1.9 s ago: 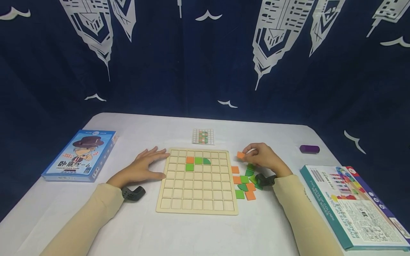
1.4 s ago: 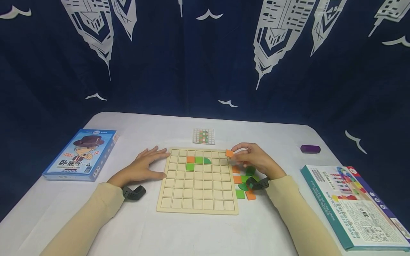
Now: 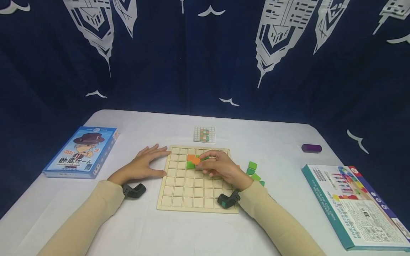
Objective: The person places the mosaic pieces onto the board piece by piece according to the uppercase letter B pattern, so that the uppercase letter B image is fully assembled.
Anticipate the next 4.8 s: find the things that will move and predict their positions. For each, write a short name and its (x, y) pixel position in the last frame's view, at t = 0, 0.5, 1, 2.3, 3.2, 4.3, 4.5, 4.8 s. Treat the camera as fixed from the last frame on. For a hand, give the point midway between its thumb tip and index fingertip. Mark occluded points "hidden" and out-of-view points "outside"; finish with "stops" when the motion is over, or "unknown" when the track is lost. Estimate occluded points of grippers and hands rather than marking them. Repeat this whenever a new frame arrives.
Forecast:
orange square tile: (196, 161) (196, 164) (194, 169) (190, 173) stops
right hand: (203, 163) (203, 166) (201, 171) (198, 175) (216, 164) (260, 152) (261, 152) (259, 157)

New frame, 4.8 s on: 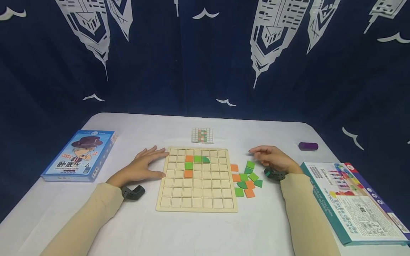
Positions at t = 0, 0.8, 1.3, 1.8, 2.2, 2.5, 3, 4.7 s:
light green square tile: (250, 165) (249, 165) (246, 161) (246, 160) (243, 158) (237, 154) (225, 152) (199, 170)
right hand: (256, 156) (255, 165) (254, 162) (253, 161) (250, 159) (245, 156) (233, 154) (207, 169)

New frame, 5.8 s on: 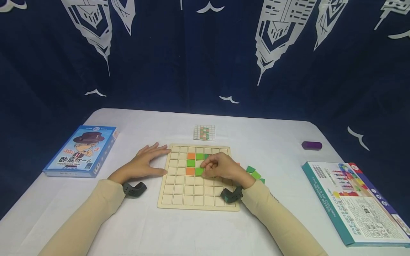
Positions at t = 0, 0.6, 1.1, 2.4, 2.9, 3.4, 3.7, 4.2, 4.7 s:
dark green quarter-circle tile: hidden hidden hidden (249, 169) (248, 163) (248, 161) (246, 158) (236, 160) (224, 165)
right hand: (207, 172) (210, 164) (228, 161) (253, 168) (252, 164) (252, 162) (250, 160) (240, 160) (231, 164)

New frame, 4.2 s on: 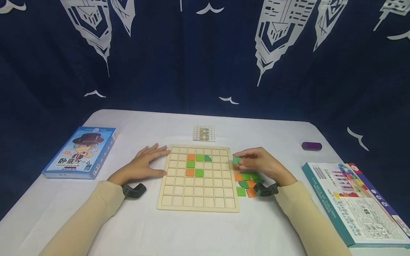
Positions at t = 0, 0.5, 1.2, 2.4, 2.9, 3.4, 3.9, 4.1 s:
dark green quarter-circle tile: (236, 161) (224, 166) (211, 171) (208, 172) stops
right hand: (240, 161) (231, 165) (217, 170) (214, 171) (227, 163) (242, 160) (244, 163) (243, 167)

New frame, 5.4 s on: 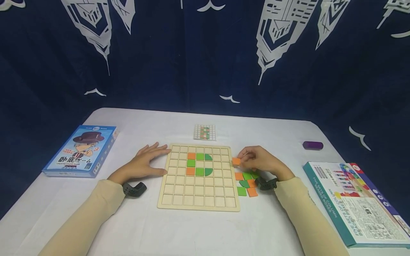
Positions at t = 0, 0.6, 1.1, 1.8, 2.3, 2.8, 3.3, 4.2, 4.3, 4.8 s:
orange square tile: (236, 161) (225, 156) (215, 157) (212, 159) (210, 163) stops
right hand: (243, 163) (232, 158) (221, 159) (219, 160) (218, 164) (216, 165) (216, 165) (231, 158) (235, 158) (253, 162)

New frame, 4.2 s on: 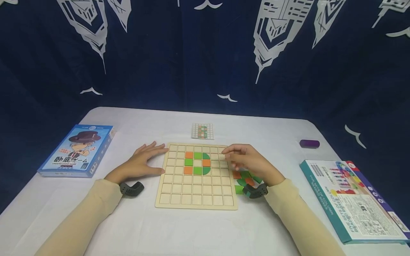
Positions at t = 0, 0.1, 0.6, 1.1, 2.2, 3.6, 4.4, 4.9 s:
light green square tile: hidden hidden (253, 173) (253, 173) (250, 168) (234, 161) (210, 168) (199, 172)
right hand: (229, 157) (233, 157) (250, 160) (255, 168) (258, 169) (240, 163) (219, 169) (207, 174)

